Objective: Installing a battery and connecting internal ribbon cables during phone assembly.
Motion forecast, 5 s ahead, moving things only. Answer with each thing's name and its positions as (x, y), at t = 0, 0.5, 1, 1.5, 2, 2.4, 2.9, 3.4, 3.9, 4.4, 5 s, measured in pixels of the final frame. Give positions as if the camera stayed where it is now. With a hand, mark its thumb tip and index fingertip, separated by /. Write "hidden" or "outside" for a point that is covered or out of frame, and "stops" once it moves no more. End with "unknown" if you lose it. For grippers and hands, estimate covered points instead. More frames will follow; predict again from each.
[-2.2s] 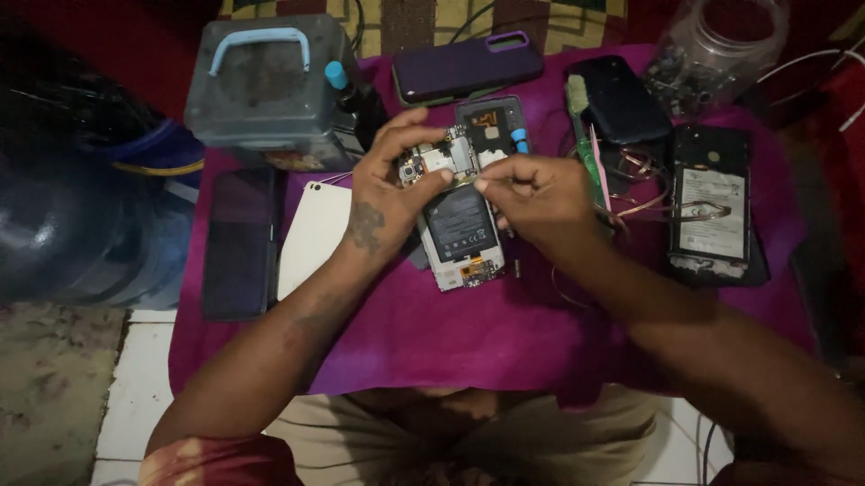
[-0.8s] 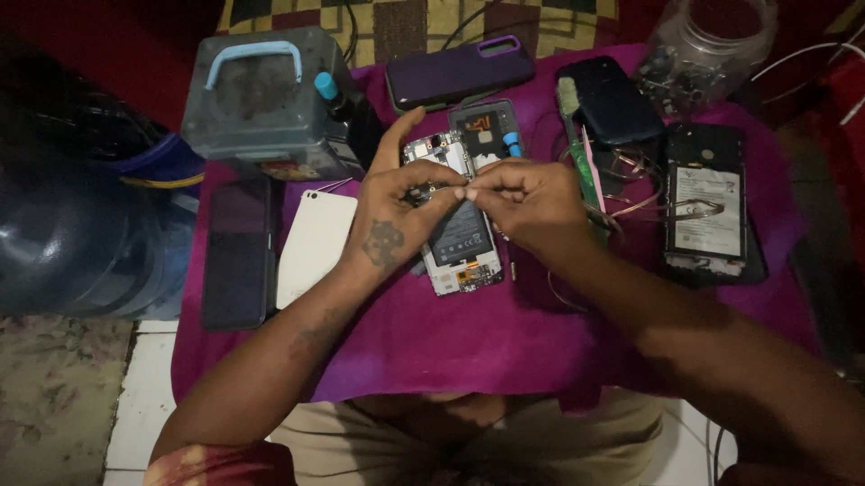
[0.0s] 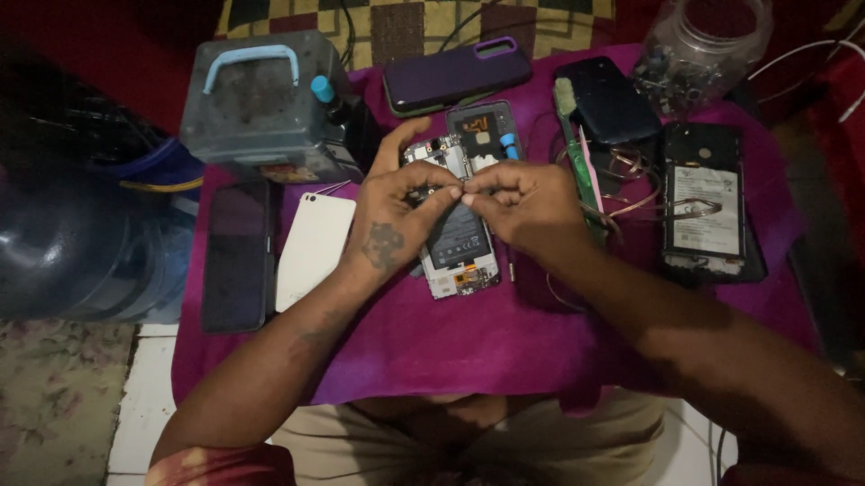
opened smartphone with exposed black battery and white frame: (451, 217) (451, 219) (453, 223) (449, 226) (448, 228) (446, 241) (444, 250) (450, 214) stops
left hand: (455, 190)/(459, 185) (455, 187)/(457, 183) (438, 191)/(427, 128) (428, 196)/(384, 110) (431, 197)/(380, 114) (450, 186)/(425, 125) (452, 195)/(450, 175) (462, 168)/(459, 134) (443, 180)/(458, 126) (458, 176)/(468, 131) (458, 174)/(472, 128)
right hand: (480, 202)/(469, 189) (480, 202)/(471, 196) (485, 200)/(481, 198) (488, 201)/(486, 201) (487, 208)/(484, 211) (483, 219)/(479, 220) (476, 224)/(474, 228) (489, 203)/(482, 202) (487, 199)/(487, 200) (493, 199)/(487, 200) (494, 197)/(488, 200)

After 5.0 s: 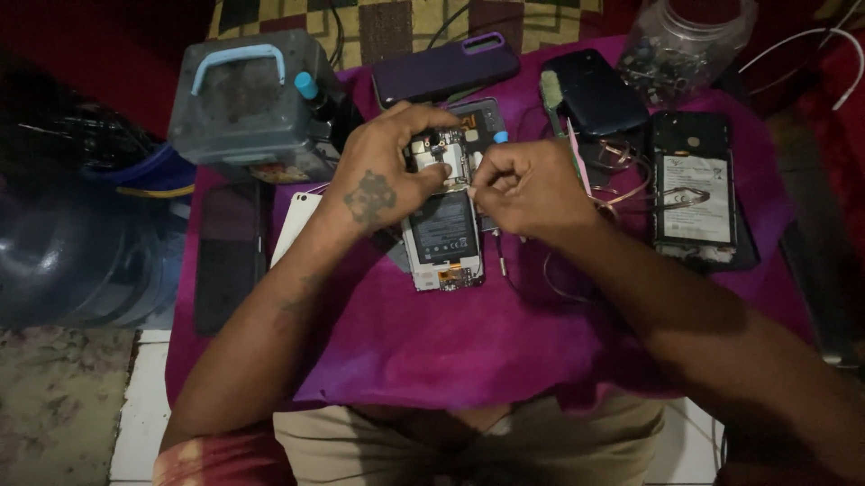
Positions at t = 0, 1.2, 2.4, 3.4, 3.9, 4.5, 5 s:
left hand: (444, 172)/(457, 125) (443, 173)/(455, 130) (448, 179)/(456, 131) (456, 179)/(457, 132) (448, 178)/(458, 132) (455, 181)/(456, 133) (458, 183)/(458, 140)

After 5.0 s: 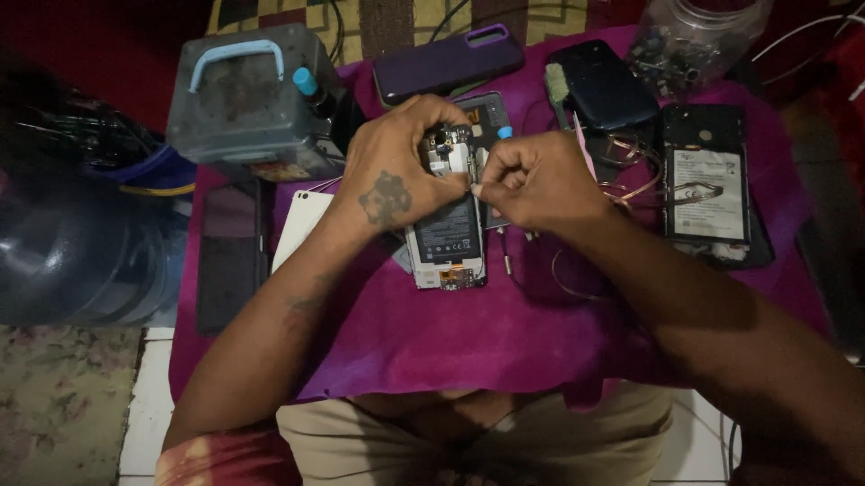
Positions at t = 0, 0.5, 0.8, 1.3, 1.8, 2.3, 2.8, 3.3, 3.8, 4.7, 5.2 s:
left hand: (463, 177)/(463, 132) (460, 175)/(464, 128) (456, 172)/(465, 127) (454, 167)/(467, 123) (456, 170)/(467, 124) (454, 168)/(467, 125) (443, 170)/(465, 127) (444, 168)/(463, 124) (443, 170)/(464, 127) (451, 176)/(464, 127) (465, 178)/(463, 129)

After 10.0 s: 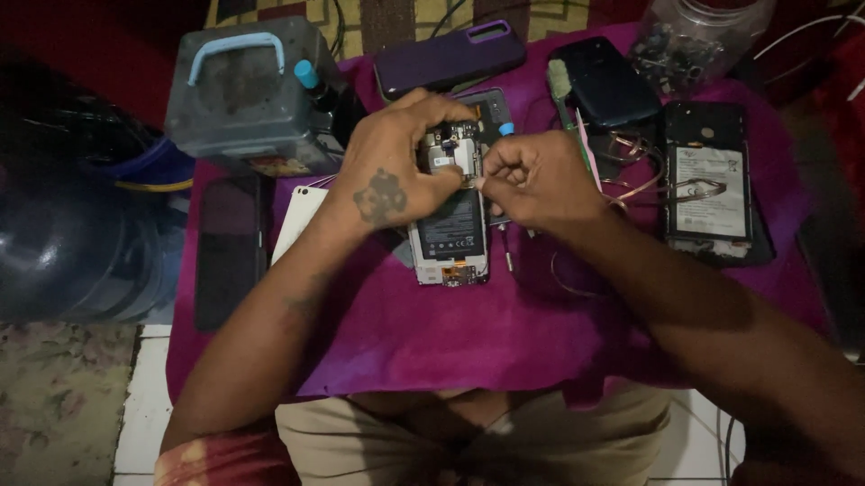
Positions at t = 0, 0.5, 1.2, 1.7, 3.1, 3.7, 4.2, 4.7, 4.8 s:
right hand: (485, 189)/(493, 190) (498, 186)/(492, 187) (493, 186)/(493, 189) (490, 186)/(494, 191) (503, 149)/(494, 164) (483, 203)/(491, 200) stops

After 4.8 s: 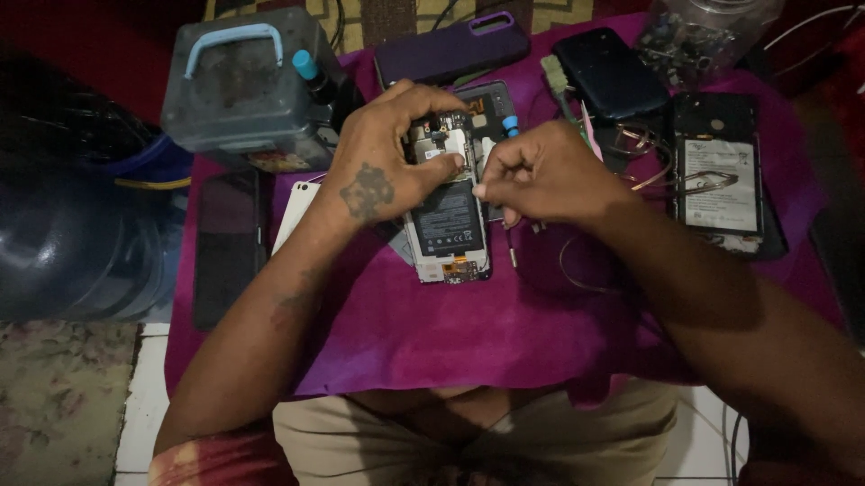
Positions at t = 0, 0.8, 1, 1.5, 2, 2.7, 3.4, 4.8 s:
left hand: (447, 162)/(459, 116) (443, 157)/(454, 123) (440, 148)/(445, 116) (430, 139)/(435, 107) (431, 141)/(438, 111) (433, 143)/(441, 110) (435, 144)/(443, 114) (456, 148)/(465, 102)
right hand: (484, 196)/(492, 199) (542, 99)/(518, 87) (515, 120)/(506, 119) (490, 181)/(482, 176) (486, 177)/(484, 174) (481, 184)/(486, 183) (484, 183)/(488, 184) (489, 186)/(489, 187)

